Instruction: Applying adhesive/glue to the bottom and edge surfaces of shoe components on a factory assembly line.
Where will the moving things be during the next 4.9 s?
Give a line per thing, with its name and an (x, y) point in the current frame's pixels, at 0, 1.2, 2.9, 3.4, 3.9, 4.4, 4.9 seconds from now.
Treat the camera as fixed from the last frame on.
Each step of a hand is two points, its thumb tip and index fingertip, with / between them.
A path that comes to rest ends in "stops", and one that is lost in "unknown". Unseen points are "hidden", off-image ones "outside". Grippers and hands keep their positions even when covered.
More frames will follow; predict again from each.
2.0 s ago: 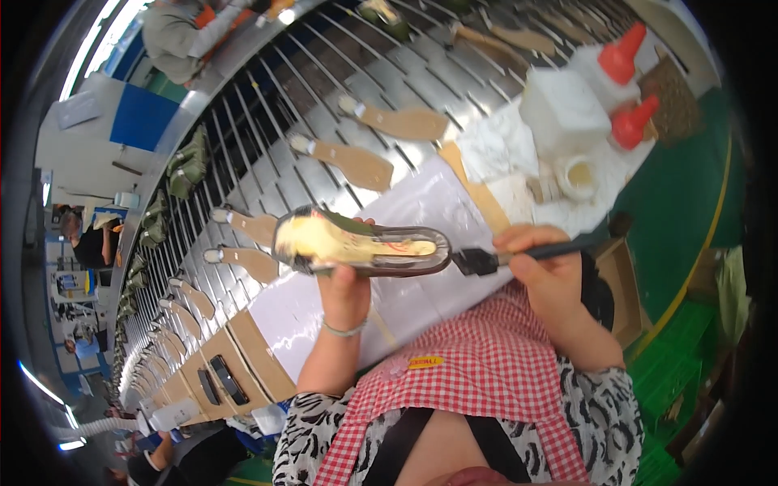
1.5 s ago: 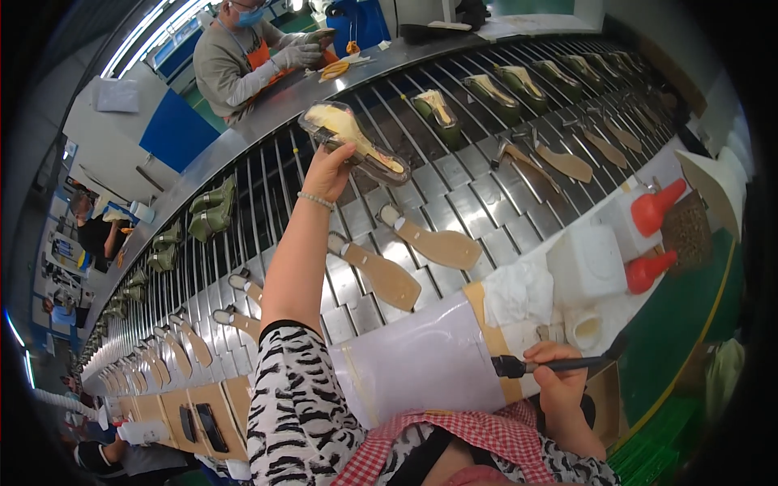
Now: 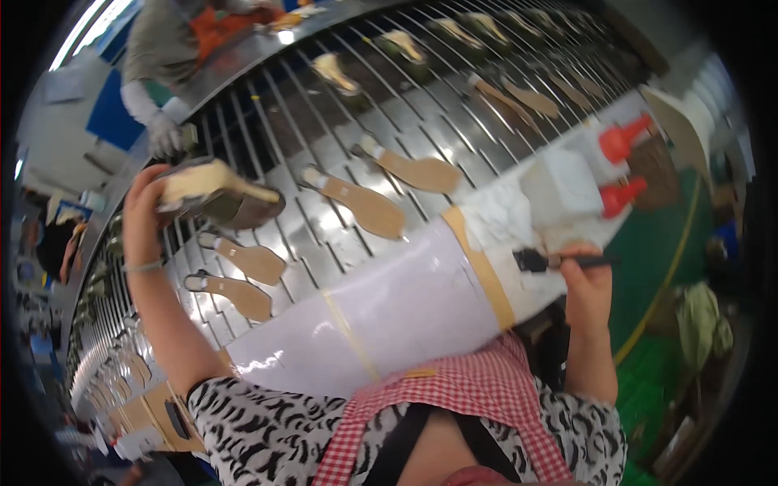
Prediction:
black glue brush: (563, 260) (600, 246) (512, 370) (528, 316) (502, 369) (504, 377) (537, 361)
green shoe on last: (219, 194) (326, 274) (402, 340) (403, 322) (424, 336) (428, 342) (434, 337)
left hand: (165, 179)/(174, 166) (379, 296)/(353, 274) (429, 345)/(400, 303) (411, 373)/(424, 315) (436, 391)/(447, 335) (435, 395)/(451, 342) (441, 390)/(456, 339)
right hand: (562, 267)/(566, 254) (600, 245)/(597, 238) (500, 383)/(502, 367) (527, 319)/(521, 302) (474, 371)/(485, 361) (483, 384)/(489, 372) (522, 374)/(527, 357)

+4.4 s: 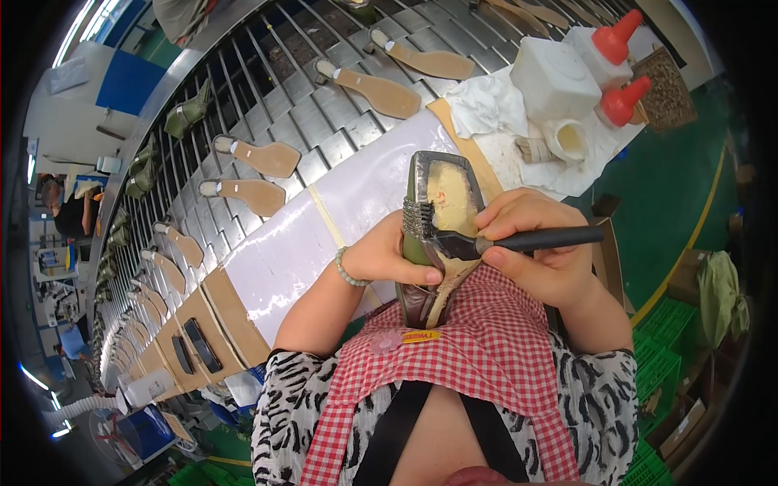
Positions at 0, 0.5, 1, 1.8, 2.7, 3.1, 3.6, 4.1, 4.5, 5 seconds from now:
black glue brush: (517, 242) (556, 225) (602, 139) (587, 145) (510, 253) (504, 276) (498, 281) (520, 188) (483, 205) (476, 230)
green shoe on last: (438, 237) (446, 233) (366, 211) (366, 220) (430, 228) (430, 231) (428, 232) (365, 239) (389, 261) (391, 262)
left hand: (439, 280)/(459, 223) (446, 275)/(465, 223) (333, 203)/(375, 187) (332, 193)/(389, 190) (419, 200)/(436, 188) (420, 199)/(436, 189) (414, 197)/(431, 188) (403, 249)/(365, 202) (421, 275)/(376, 233) (427, 274)/(382, 231)
right hand: (492, 252)/(498, 231) (539, 242)/(543, 218) (594, 146)/(601, 140) (606, 147)/(599, 154) (488, 264)/(492, 244) (481, 292)/(485, 275) (477, 293)/(482, 273) (513, 190)/(510, 176) (468, 213)/(470, 196) (455, 239)/(456, 224)

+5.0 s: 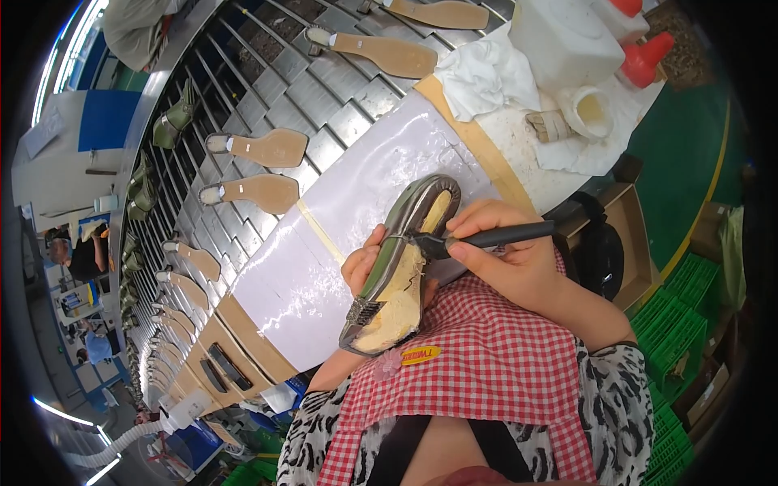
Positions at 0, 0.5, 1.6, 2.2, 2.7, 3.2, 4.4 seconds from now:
black glue brush: (484, 238) (490, 231) (516, 123) (529, 116) (621, 137) (625, 129) (641, 136)
green shoe on last: (399, 265) (395, 261) (286, 6) stops
green shoe on last: (173, 120) (173, 120) (173, 120) (170, 138) (250, 190) (335, 268) (380, 270)
left hand: (437, 276)/(382, 245) (428, 274)/(393, 235) (198, 62)/(213, 59) (190, 109)/(197, 112) (183, 169)/(190, 158) (364, 279)/(327, 217) (413, 252)/(361, 217)
right hand: (461, 249)/(461, 235) (465, 248)/(466, 229) (500, 138)/(510, 115) (519, 124)/(527, 105) (608, 145)/(617, 129) (618, 143)/(625, 131) (662, 149)/(651, 147)

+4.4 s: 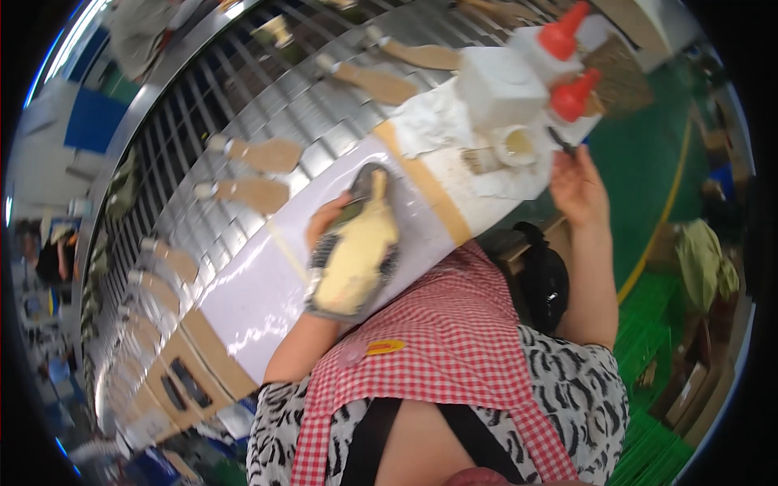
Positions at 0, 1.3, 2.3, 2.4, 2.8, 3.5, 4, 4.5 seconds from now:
black glue brush: (562, 142) (478, 238) (462, 261) (481, 223) (441, 223) (453, 254) (550, 143) (550, 145)
green shoe on last: (355, 243) (386, 249) (373, 257) (332, 223) (367, 254) (383, 261) (351, 249) (320, 252)
left hand: (380, 237)/(340, 204) (401, 243)/(361, 219) (372, 245)/(357, 214) (353, 254)/(352, 210) (359, 310)/(388, 243) (376, 320)/(402, 254) (322, 272)/(360, 228) (269, 258)/(338, 213)
right hand: (580, 148)/(571, 149) (471, 250)/(469, 226) (452, 276)/(451, 250) (486, 235)/(476, 210) (435, 228)/(433, 208) (424, 271)/(431, 252) (534, 149)/(542, 139) (545, 147)/(545, 139)

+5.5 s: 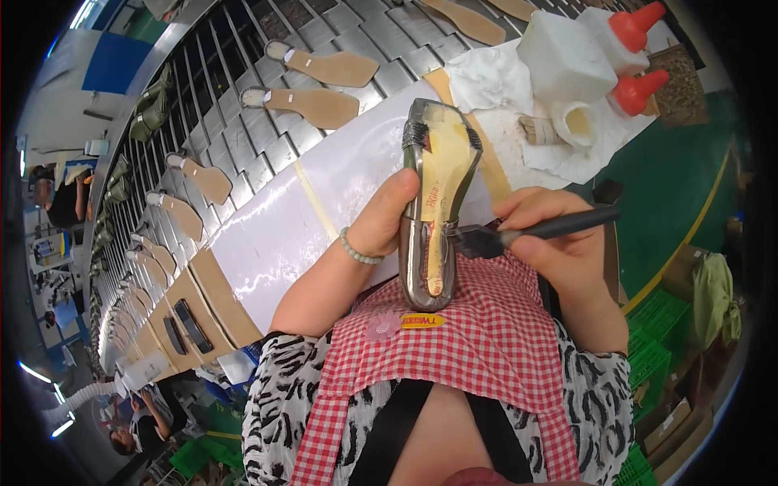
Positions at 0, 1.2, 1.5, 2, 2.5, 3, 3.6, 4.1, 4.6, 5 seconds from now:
black glue brush: (535, 230) (545, 231) (528, 200) (492, 207) (478, 227) (483, 225) (558, 220) (548, 154) (547, 169) (542, 204)
green shoe on last: (435, 200) (377, 170) (362, 230) (378, 242) (376, 242) (373, 244) (255, 76) outside outside outside
left hand: (395, 165)/(450, 172) (338, 187)/(383, 144) (409, 254)/(341, 193) (424, 279)/(354, 216) (423, 276)/(351, 217) (416, 279)/(348, 218) (184, 96)/(216, 61) outside (207, 42)/(177, 33) (270, 181)/(254, 161)
right hand: (518, 247)/(517, 223) (528, 254)/(531, 226) (507, 205)/(517, 183) (469, 216)/(474, 202) (452, 235)/(459, 222) (460, 223)/(471, 209) (540, 231)/(546, 207) (534, 159)/(541, 144) (536, 172)/(538, 158) (530, 210)/(534, 190)

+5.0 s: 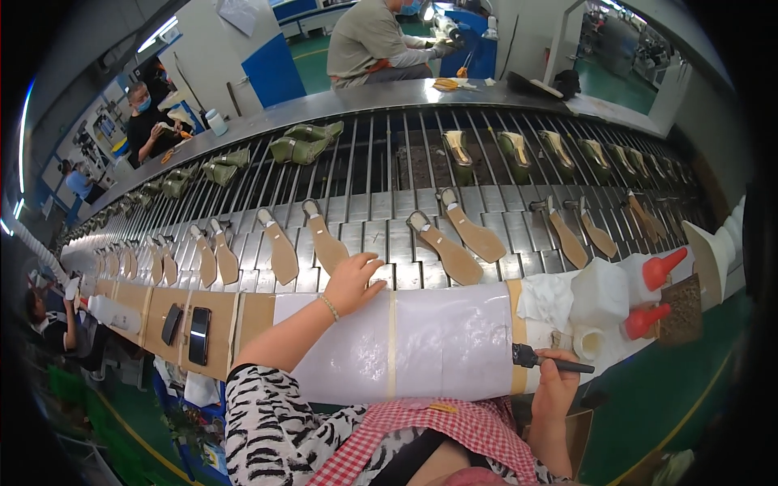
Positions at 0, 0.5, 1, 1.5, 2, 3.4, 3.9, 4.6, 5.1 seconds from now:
black glue brush: (552, 361) (524, 365) (495, 371) (499, 375) (498, 382) (565, 401) (562, 396) (607, 396) (599, 380)
white rag: (546, 299) (546, 299) (546, 299) (546, 299) (546, 299) (545, 319) (587, 328) stops
left hand: (383, 284)/(381, 264) (372, 289)/(367, 285) (374, 284)/(366, 288) (378, 285)/(370, 290) (380, 274)/(372, 261) (488, 312)/(514, 308) (503, 316)/(521, 297) (562, 342)/(583, 309) (537, 361)/(549, 343)
right hand: (545, 362)/(549, 353) (517, 362)/(520, 356) (486, 372)/(490, 365) (490, 374)/(494, 367) (487, 382)/(490, 375) (563, 400)/(567, 394) (560, 394)/(563, 388) (612, 398)/(612, 390) (605, 382)/(602, 376)

